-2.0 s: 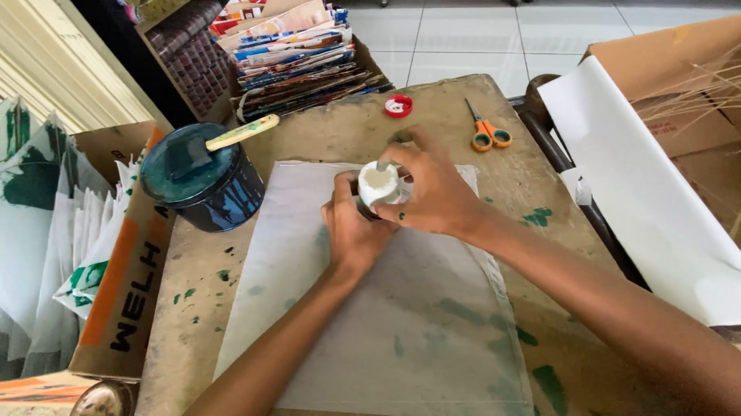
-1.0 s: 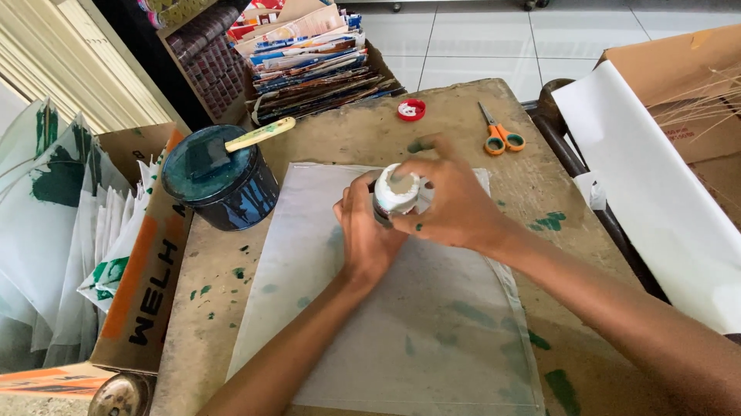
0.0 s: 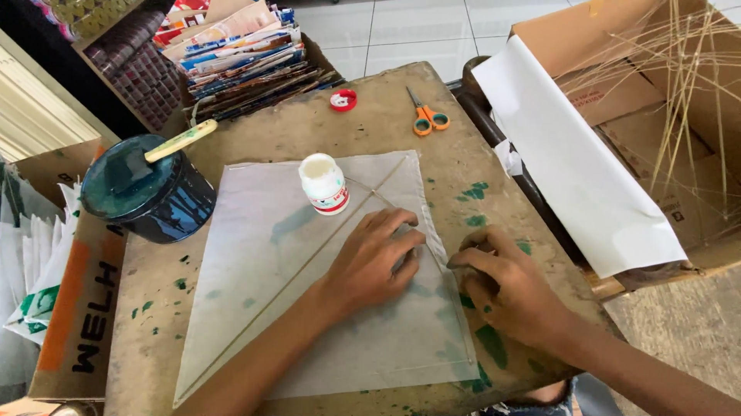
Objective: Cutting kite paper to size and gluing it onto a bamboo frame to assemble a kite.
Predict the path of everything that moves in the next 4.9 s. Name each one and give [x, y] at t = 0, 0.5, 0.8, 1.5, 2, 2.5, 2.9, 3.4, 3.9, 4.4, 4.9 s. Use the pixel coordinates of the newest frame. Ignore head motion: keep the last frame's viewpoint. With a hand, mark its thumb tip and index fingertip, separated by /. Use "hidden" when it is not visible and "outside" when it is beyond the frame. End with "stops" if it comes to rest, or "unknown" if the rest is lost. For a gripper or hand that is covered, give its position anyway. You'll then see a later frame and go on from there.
left hand: [411, 254]/[417, 247] [411, 262]/[424, 249] [408, 263]/[425, 250] [407, 264]/[425, 251] [408, 263]/[426, 250] [406, 262]/[425, 251] [406, 262]/[424, 252] [373, 241]/[380, 233] [341, 207]/[305, 180] [337, 202]/[312, 174] [337, 202]/[314, 171]
right hand: [469, 275]/[453, 265] [464, 279]/[449, 265] [459, 281]/[449, 266] [459, 281]/[448, 267] [458, 281]/[446, 275] [482, 302]/[454, 290] [473, 326]/[463, 311] [481, 245]/[453, 231] [311, 196]/[319, 140] [300, 212]/[318, 191] [301, 216]/[316, 193]

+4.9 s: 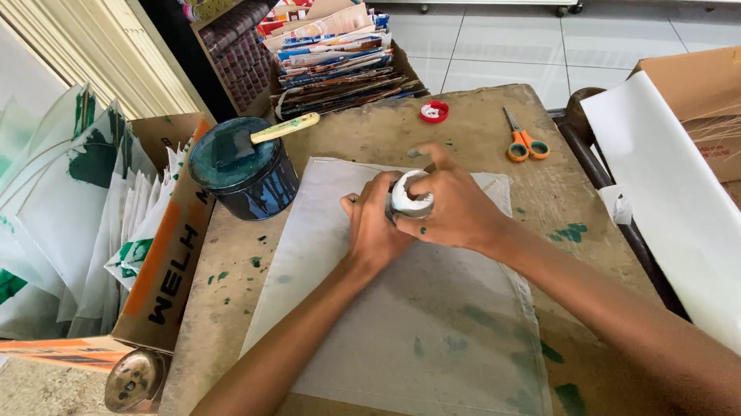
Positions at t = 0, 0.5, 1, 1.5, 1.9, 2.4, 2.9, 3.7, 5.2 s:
left hand: [420, 215]/[405, 180] [432, 217]/[388, 185] [492, 319]/[521, 313] [502, 337]/[529, 337] [505, 344]/[535, 340] [498, 343]/[529, 344] [493, 340]/[527, 346] stops
right hand: [388, 223]/[403, 202] [458, 235]/[463, 186] [566, 329]/[548, 324] [570, 364]/[550, 344] [565, 370]/[550, 353] [570, 367]/[550, 343] [563, 370]/[545, 349] [564, 378]/[544, 364] [576, 392]/[555, 400]

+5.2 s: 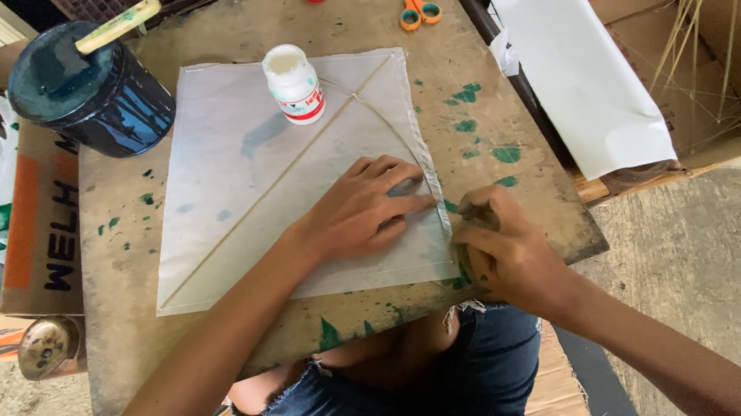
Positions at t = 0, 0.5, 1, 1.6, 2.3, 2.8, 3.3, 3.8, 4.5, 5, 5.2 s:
left hand: [396, 211]/[432, 206] [397, 211]/[432, 204] [396, 213]/[432, 203] [396, 213]/[430, 205] [334, 138]/[319, 133] [310, 114]/[264, 80] [313, 107]/[271, 83] [317, 114]/[263, 70] [413, 199]/[409, 186] [418, 217]/[421, 201] [419, 220]/[423, 207]
right hand: [467, 229]/[452, 241] [465, 231]/[447, 218] [466, 226]/[449, 208] [472, 233]/[452, 232] [425, 139]/[413, 108] [286, 106]/[275, 57] [280, 116]/[281, 82] [290, 113]/[281, 66] [449, 183]/[427, 168] [475, 228]/[457, 226] [479, 230]/[458, 229]

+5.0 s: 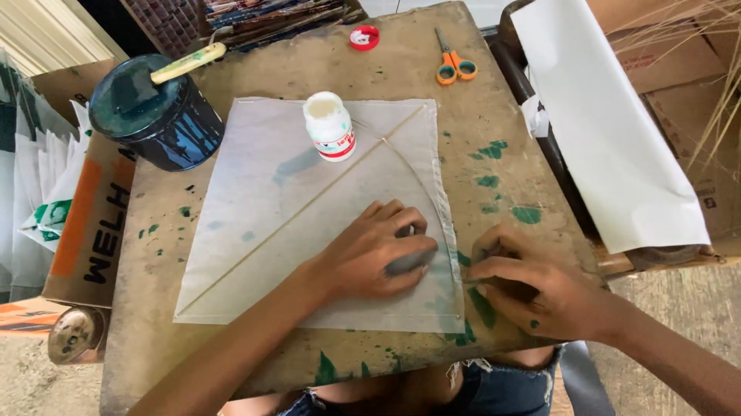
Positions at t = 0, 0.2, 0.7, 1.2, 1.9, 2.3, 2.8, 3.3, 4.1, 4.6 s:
left hand: [427, 267]/[431, 252] [427, 270]/[433, 258] [421, 272]/[443, 274] [423, 275]/[442, 280] stops
right hand: [482, 288]/[463, 283] [486, 290]/[464, 286] [483, 294]/[460, 302] [489, 305]/[458, 317] [484, 306]/[457, 319] [482, 305]/[453, 310] [480, 311]/[458, 324] [479, 312]/[455, 315] [493, 297]/[460, 299] [496, 295]/[459, 303]

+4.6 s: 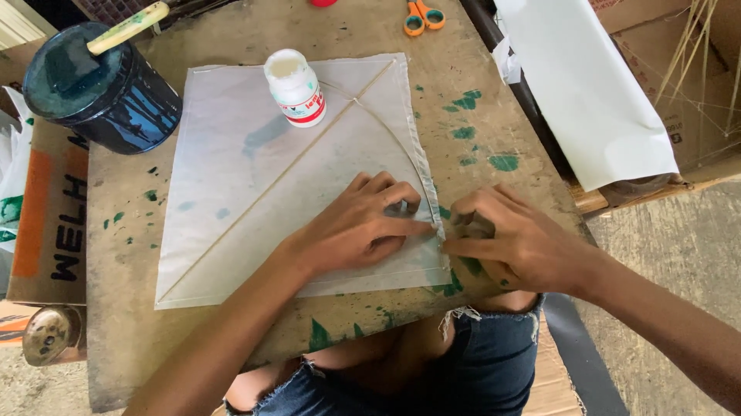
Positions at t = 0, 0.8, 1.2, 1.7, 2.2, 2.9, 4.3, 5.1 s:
right hand: [481, 241]/[446, 253] [473, 245]/[448, 268] [473, 252]/[456, 280] [470, 250]/[447, 282] [472, 254]/[450, 289] [472, 247]/[448, 274] [470, 250]/[449, 279] [472, 259]/[455, 275]

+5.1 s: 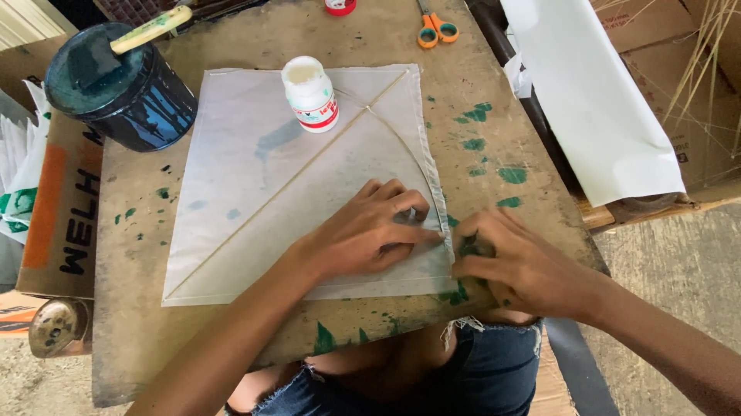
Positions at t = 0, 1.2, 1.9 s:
white glue jar with red label: [309, 95] [309, 83] outside
left hand: [414, 238]/[437, 242] [321, 117]/[291, 81] [395, 16]/outside
right hand: [478, 270]/[461, 285] [324, 119]/[335, 27] [398, 16]/outside

